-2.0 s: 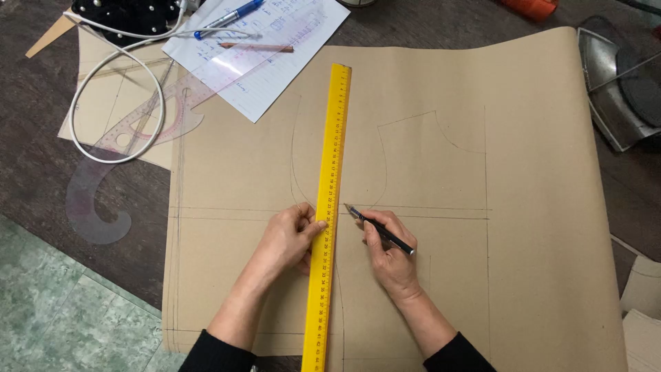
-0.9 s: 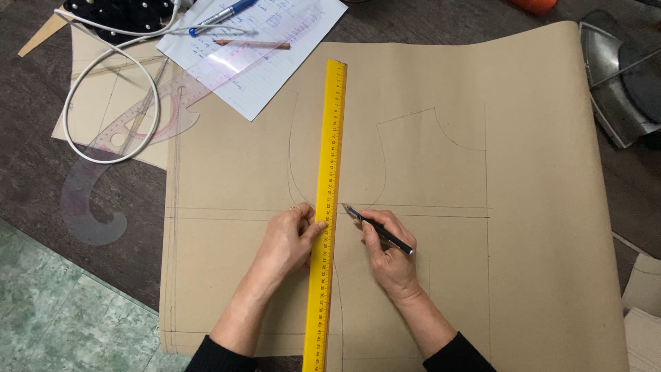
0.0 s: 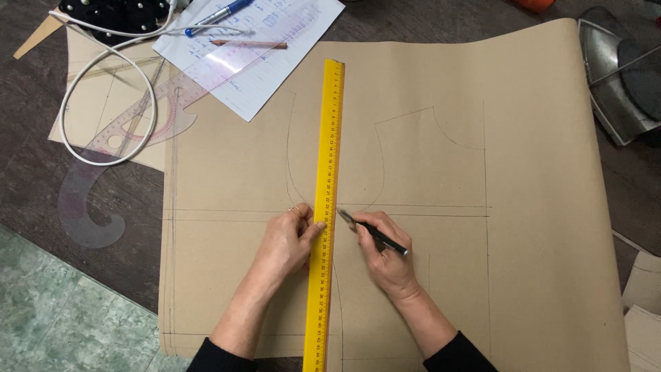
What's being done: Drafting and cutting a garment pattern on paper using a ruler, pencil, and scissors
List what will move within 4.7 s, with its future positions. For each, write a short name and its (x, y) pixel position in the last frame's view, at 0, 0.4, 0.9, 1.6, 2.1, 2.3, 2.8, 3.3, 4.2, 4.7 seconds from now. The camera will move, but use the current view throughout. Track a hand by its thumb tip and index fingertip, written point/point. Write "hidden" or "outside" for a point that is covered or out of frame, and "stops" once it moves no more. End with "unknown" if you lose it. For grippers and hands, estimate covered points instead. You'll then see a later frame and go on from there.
yellow straight ruler: (323, 222) (320, 222) (322, 218) (317, 260) (341, 305) (339, 287) (334, 283) (334, 281) (333, 285) (333, 287)
black pen: (375, 232) (381, 237) (489, 261) (392, 307) (382, 224) (359, 195) (353, 191) stops
left hand: (322, 223)/(319, 228) (322, 222)/(316, 231) (319, 218)/(318, 226) (319, 279)/(293, 297) (346, 337)/(318, 316) (353, 315)/(322, 302) (353, 292)/(337, 267) (349, 287)/(335, 265) stops
right hand: (360, 223)/(352, 217) (365, 229)/(356, 230) (478, 251)/(468, 234) (393, 328)/(371, 284) (378, 253)/(358, 224) (360, 234)/(334, 197) (354, 228)/(331, 194) stops

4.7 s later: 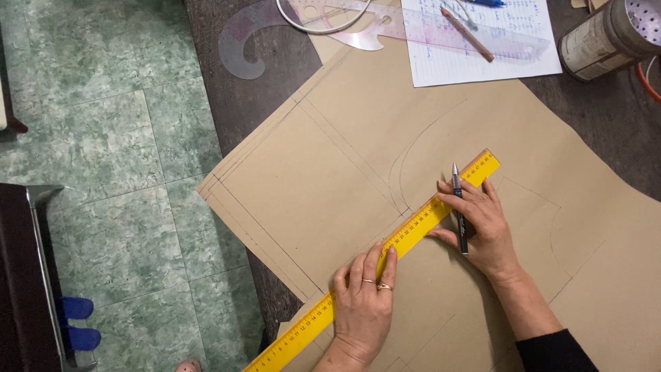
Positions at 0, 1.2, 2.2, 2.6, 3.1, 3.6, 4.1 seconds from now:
yellow straight ruler: (372, 263) (371, 272) (383, 272) (386, 275) (426, 316) outside outside
black pen: (460, 210) (460, 210) (449, 194) (455, 192) (523, 337) outside (406, 350)
left hand: (385, 275)/(392, 249) (413, 279)/(410, 243) (425, 270)/(418, 244) (423, 272)/(417, 249) (359, 294)/(367, 273) (340, 314)/(332, 310) (352, 262)/(355, 254)
right hand: (430, 233)/(441, 197) (431, 233)/(442, 198) (431, 201)/(427, 204) (438, 197)/(439, 197) (508, 329)/(498, 311) outside (371, 349)/(395, 335)

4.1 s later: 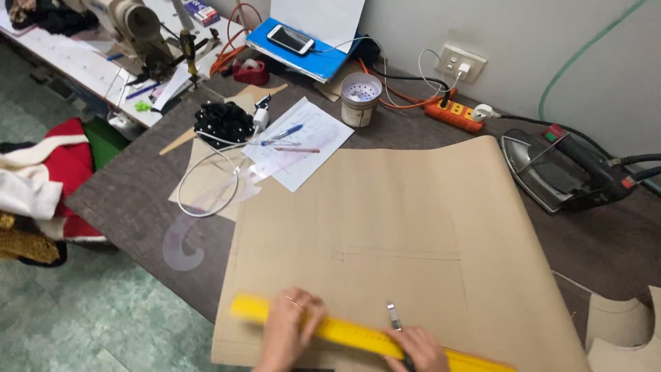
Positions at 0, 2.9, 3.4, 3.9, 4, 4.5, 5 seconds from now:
yellow straight ruler: (367, 339) (459, 281) stops
black pen: (400, 333) hidden (538, 323) (502, 265) (488, 250) (498, 265) (500, 270)
cut-out bodice pattern piece with darts: hidden (621, 322) (432, 271) (432, 260) (430, 259) (435, 262) (438, 264)
left hand: (322, 310)/(322, 304) (260, 280)/(260, 257) (324, 288)/(319, 248) (384, 291)/(389, 276) (383, 291)/(388, 277) (391, 291)/(396, 268) (389, 288)/(395, 265)
right hand: (383, 352)/(387, 330) outside (515, 303)/(522, 306) (478, 265)/(484, 264) (466, 251)/(471, 249) (477, 263)/(481, 263) (481, 269)/(484, 267)

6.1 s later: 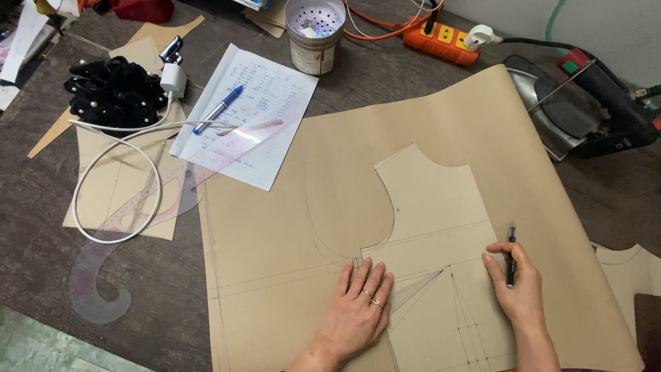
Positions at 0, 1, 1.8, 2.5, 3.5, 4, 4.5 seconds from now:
black pen: (510, 256) (511, 256) (511, 255) (510, 256) (513, 250) (507, 243) (507, 241)
left hand: (389, 304)/(392, 276) (390, 307)/(393, 280) (389, 309)/(387, 275) (390, 311)/(388, 271) (401, 291)/(405, 253) (410, 291)/(404, 251) (412, 293)/(406, 251)
right hand: (488, 257)/(490, 253) (488, 258)/(491, 254) (487, 257)/(490, 254) (486, 257)/(489, 253) (487, 252)/(491, 247) (485, 246)/(487, 241) (484, 243)/(486, 240)

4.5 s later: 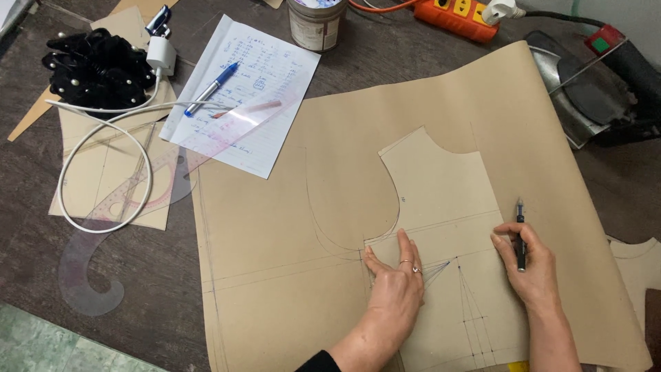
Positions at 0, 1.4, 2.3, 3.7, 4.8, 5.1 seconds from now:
black pen: (521, 237) (417, 180) (399, 225) (404, 193) (429, 147) (529, 229)
cut-out bodice pattern piece with darts: (447, 252) (445, 258) (449, 271) (450, 254) stops
left hand: (418, 288)/(412, 244) (409, 277)/(417, 244) (406, 287)/(411, 270) (411, 270)/(417, 241) (407, 272)/(416, 240) (398, 277)/(412, 248)
right hand: (495, 238)/(497, 235) (409, 187)/(394, 175) (382, 232)/(377, 235) (394, 202)/(402, 205) (417, 148)/(404, 142) (502, 225)/(509, 216)

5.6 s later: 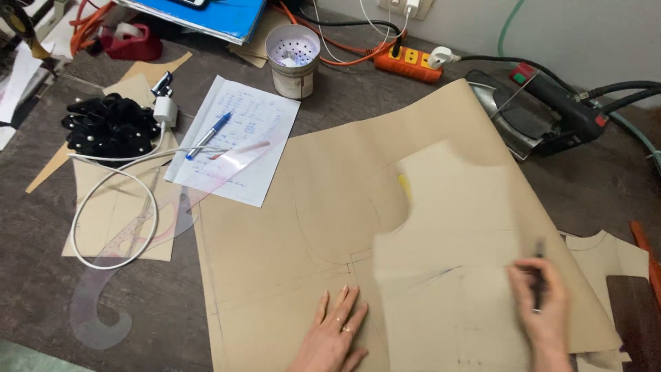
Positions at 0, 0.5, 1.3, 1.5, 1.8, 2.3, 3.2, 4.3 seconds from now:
yellow straight ruler: (405, 186) (405, 186) (405, 186) (405, 186) (405, 186) (405, 186) (448, 254) (457, 269)
black pen: (538, 277) (651, 293) (436, 257) (415, 256) (414, 254) (413, 254) (448, 240) (468, 247)
cut-out bodice pattern piece with darts: (452, 263) (563, 250) (559, 255) stops
clear plastic French curve ruler: (160, 215) (160, 215) (160, 215) (160, 215) (166, 213) (164, 225) (206, 229) (273, 259)
left hand: (364, 349)/(364, 305) outside/(378, 371) (207, 345)/(203, 316) (142, 322)/(124, 306) (118, 298)/(79, 291) (106, 304)/(87, 275) (144, 350)/(160, 324) (240, 337)/(237, 317)
right hand: (514, 272)/(517, 268) (626, 277)/(635, 275) (418, 257)/(417, 242) (402, 253)/(400, 243) (400, 251)/(399, 242) (399, 248)/(397, 242) (433, 246)/(438, 228) (451, 252)/(458, 229)

